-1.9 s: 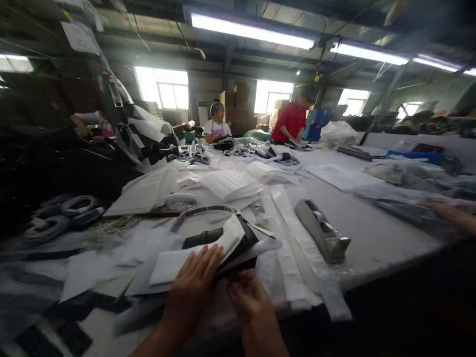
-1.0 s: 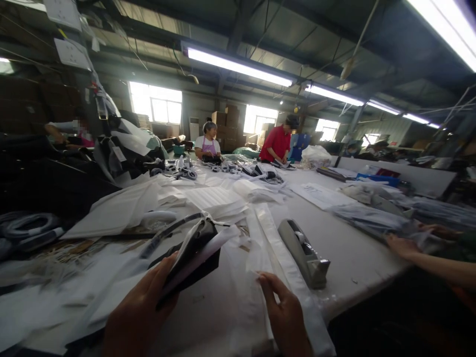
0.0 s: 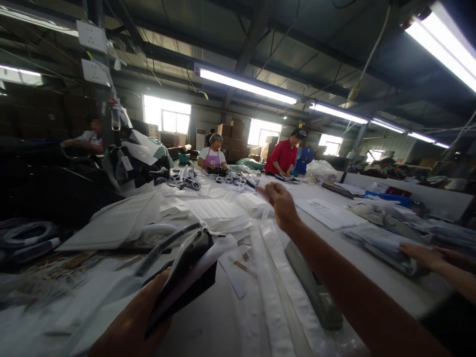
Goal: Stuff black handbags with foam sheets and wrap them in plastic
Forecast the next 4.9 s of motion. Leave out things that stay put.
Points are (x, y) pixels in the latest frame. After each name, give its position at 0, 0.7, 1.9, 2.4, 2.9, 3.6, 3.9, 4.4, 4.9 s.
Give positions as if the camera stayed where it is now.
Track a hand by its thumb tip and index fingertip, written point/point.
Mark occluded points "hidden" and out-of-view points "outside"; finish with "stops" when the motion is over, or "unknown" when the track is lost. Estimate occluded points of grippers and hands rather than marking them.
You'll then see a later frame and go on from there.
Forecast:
black handbag with white foam sheets: (184, 272) (177, 274) (174, 305) (169, 310) (165, 320) stops
clear plastic strip: (251, 248) (220, 314) outside hidden hidden (218, 265) (219, 267) (212, 258) (205, 292)
left hand: (158, 304)/(166, 267) (157, 305)/(163, 268) (180, 329)/(203, 304) (183, 347)/(204, 324) outside/(203, 342) stops
right hand: (267, 180)/(264, 186) (213, 343)/(206, 350) outside/(201, 345) unknown

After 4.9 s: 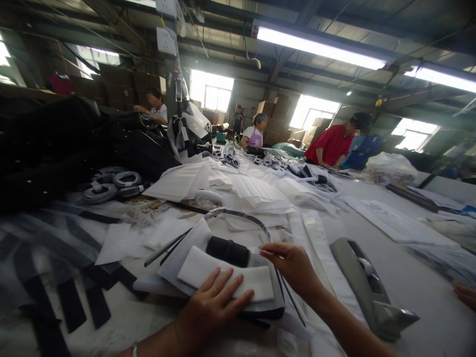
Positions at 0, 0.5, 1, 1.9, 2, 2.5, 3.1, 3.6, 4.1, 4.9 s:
clear plastic strip: (258, 257) (255, 274) (256, 281) (258, 302) (257, 307) (258, 309) (258, 300) (258, 298) (258, 300) (255, 288)
left hand: (236, 302)/(253, 293) (237, 304)/(249, 292) (241, 310)/(261, 299) (240, 310)/(258, 303) (240, 309)/(258, 302) (243, 310)/(260, 305) (240, 312)/(259, 303) (239, 313)/(259, 304) (238, 311)/(259, 305) (245, 312)/(251, 302)
right hand: (264, 253)/(259, 249) (270, 314)/(252, 297) (269, 324)/(254, 306) (255, 268)/(252, 247) (246, 264)/(244, 248) (247, 266)/(247, 260) outside/(266, 344) outside unknown

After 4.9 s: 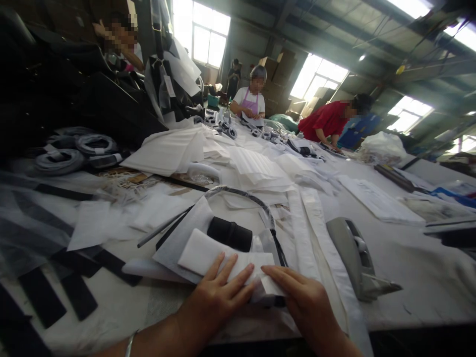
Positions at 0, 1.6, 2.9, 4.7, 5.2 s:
clear plastic strip: (261, 274) hidden (262, 263) hidden hidden
piece of clear tape: hidden hidden hidden (381, 262) (402, 293)
left hand: (248, 294)/(255, 284) (241, 302)/(255, 296) (252, 298)/(260, 287) unknown

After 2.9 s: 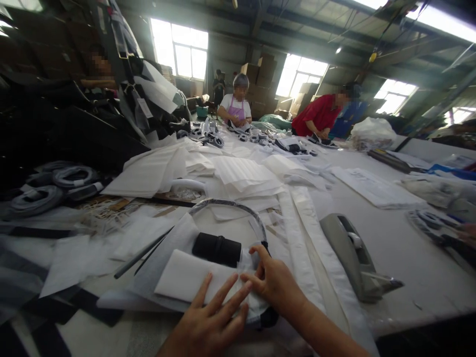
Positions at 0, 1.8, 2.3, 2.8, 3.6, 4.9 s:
clear plastic strip: (251, 278) hidden hidden hidden (251, 288) (248, 270)
piece of clear tape: hidden (378, 258) (402, 291) (399, 311) (245, 277) (245, 259)
right hand: (246, 276)/(248, 255) (383, 248)/(378, 251) (410, 301)/(413, 302) (403, 309)/(399, 305) (249, 284)/(250, 285) (245, 262)/(247, 249)

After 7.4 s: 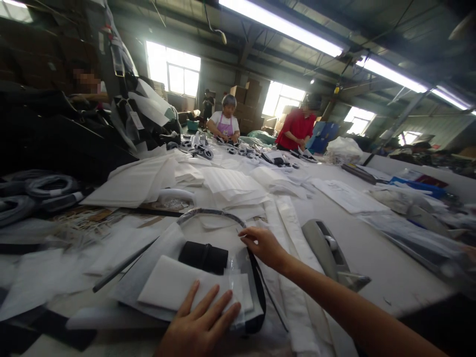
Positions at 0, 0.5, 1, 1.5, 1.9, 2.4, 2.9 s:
left hand: (223, 324)/(239, 307) (217, 319)/(239, 306) (215, 317)/(240, 307) (226, 326)/(239, 309) (227, 325)/(237, 307) (226, 322)/(237, 306) (233, 314)/(237, 300)
right hand: (242, 241)/(237, 240) (340, 253)/(336, 248) (339, 261)/(333, 252) (235, 269)/(234, 269) (235, 275)/(236, 275) (232, 266)/(229, 267) (236, 272)/(233, 275)

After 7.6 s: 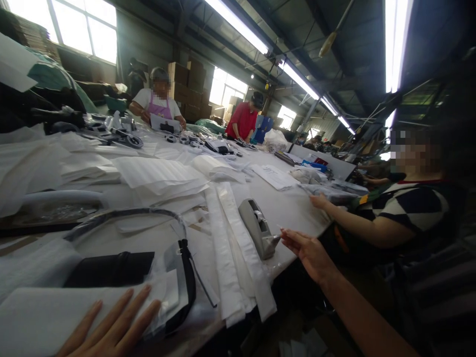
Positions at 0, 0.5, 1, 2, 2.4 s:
black handbag with white foam sheets: hidden hidden (94, 304) (87, 315) (81, 313)
clear plastic strip: hidden hidden (162, 293) (154, 295) (152, 291)
piece of clear tape: (278, 236) (277, 248) (275, 262) (151, 284) (159, 281)
right hand: (286, 230)/(284, 232) (279, 247)/(277, 249) (290, 266)/(275, 264) (155, 285)/(163, 278) (155, 278)/(169, 252)

